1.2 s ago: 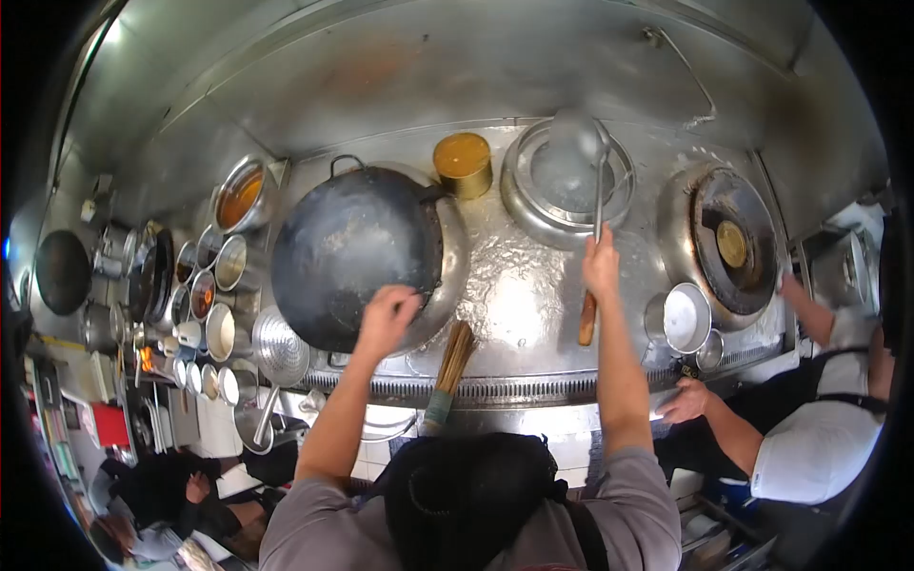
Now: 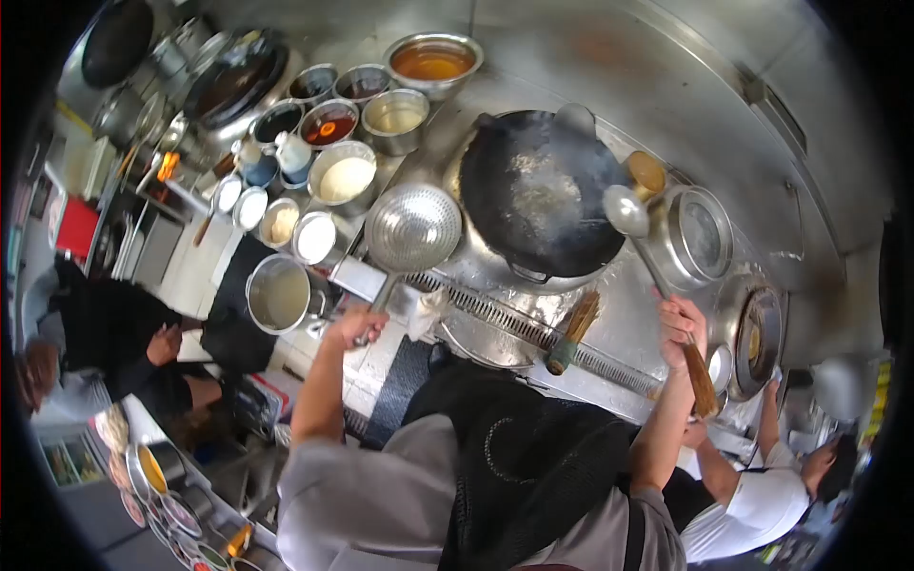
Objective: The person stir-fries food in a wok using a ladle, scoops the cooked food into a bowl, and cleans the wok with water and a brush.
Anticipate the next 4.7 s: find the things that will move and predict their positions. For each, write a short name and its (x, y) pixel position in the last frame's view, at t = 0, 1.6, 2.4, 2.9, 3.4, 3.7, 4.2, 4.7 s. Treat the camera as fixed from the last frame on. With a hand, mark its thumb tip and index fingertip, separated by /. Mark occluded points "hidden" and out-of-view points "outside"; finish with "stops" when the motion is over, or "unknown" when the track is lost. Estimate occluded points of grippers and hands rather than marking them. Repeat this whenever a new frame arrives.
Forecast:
steel ladle with wooden handle: (656, 278) (591, 248) (699, 279) (694, 267) (689, 261) (613, 242) (571, 245) (571, 245)
perforated steel skimmer: (408, 240) (493, 154) (413, 247) (422, 242) stops
left hand: (387, 316)/(381, 318) (463, 262)/(452, 225) (396, 336)/(388, 315) (418, 311)/(407, 286) (544, 317)/(545, 306) (488, 308)/(487, 308) (527, 399)/(560, 352) (539, 417)/(555, 361)
right hand: (680, 292)/(667, 290) (613, 315)/(621, 281) (700, 299)/(709, 294) (703, 275)/(705, 284) (716, 285)/(716, 291) (626, 276)/(631, 258) (588, 352)/(585, 329) (610, 462)/(605, 426)

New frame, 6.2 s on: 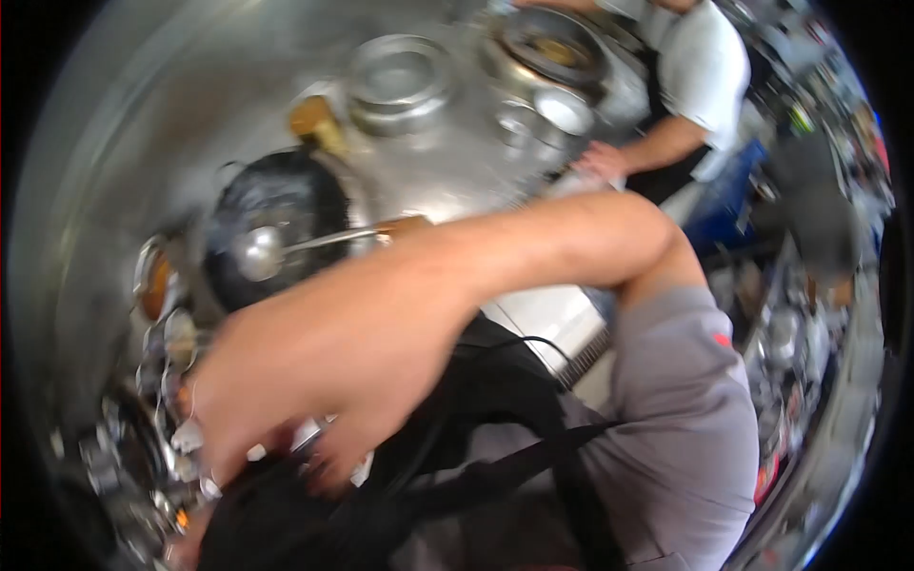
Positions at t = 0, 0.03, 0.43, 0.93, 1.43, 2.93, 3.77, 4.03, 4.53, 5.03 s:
steel ladle with wooden handle: (326, 240) (326, 240) (326, 240) (322, 253) (375, 212) (381, 147) (256, 301) (252, 304) (252, 310) (246, 289)
bamboo wok brush: (407, 266) (407, 266) (407, 266) (407, 266) (407, 266) (407, 266) (407, 266) (407, 261) (413, 259) (440, 232)
left hand: (274, 499)/(247, 488) (277, 498)/(250, 487) (334, 469)/(308, 409) (364, 341)/(347, 320) (325, 354)/(310, 343) (339, 309)/(321, 295) (231, 351)/(216, 342) (212, 368)/(201, 360) (220, 372)/(212, 365) (206, 336)/(197, 327)
right hand: (330, 468)/(244, 477) (350, 444)/(262, 458) (423, 313)/(377, 315) (343, 248)/(354, 267) (449, 235)/(431, 215) (401, 139)/(411, 142) (368, 310)/(371, 287) (416, 302)/(421, 271) (411, 280)/(422, 266) (454, 283)/(466, 239)

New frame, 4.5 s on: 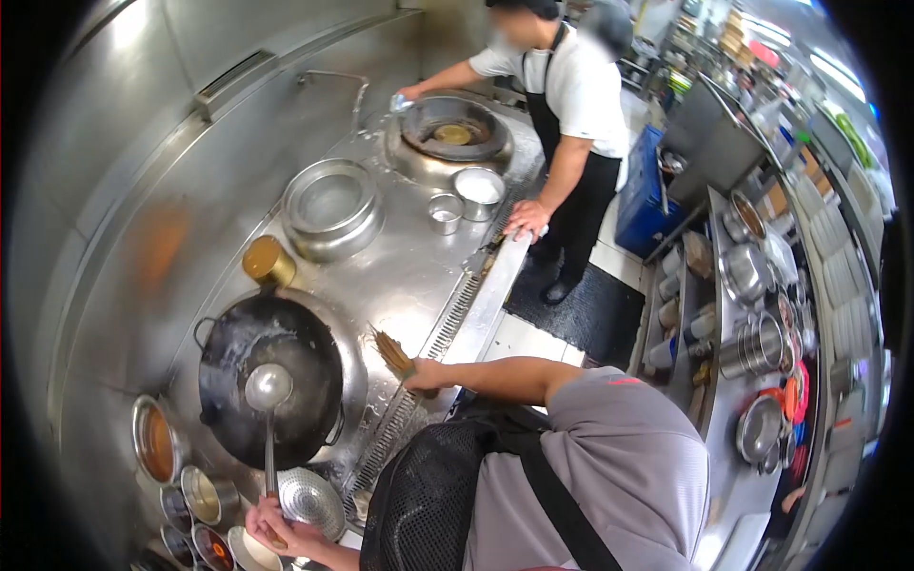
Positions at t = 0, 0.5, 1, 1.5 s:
steel ladle with wooden handle: (270, 448) (265, 430) (259, 461) (277, 488)
bamboo wok brush: (400, 363) (418, 329) (426, 349) (278, 384)
left hand: (266, 508)/(254, 504) (244, 475)/(233, 469) (268, 512)/(255, 510) (284, 548)/(275, 549)
right hand: (406, 380)/(410, 366) (447, 368)/(443, 327) (458, 369)/(441, 331) (312, 382)/(288, 363)

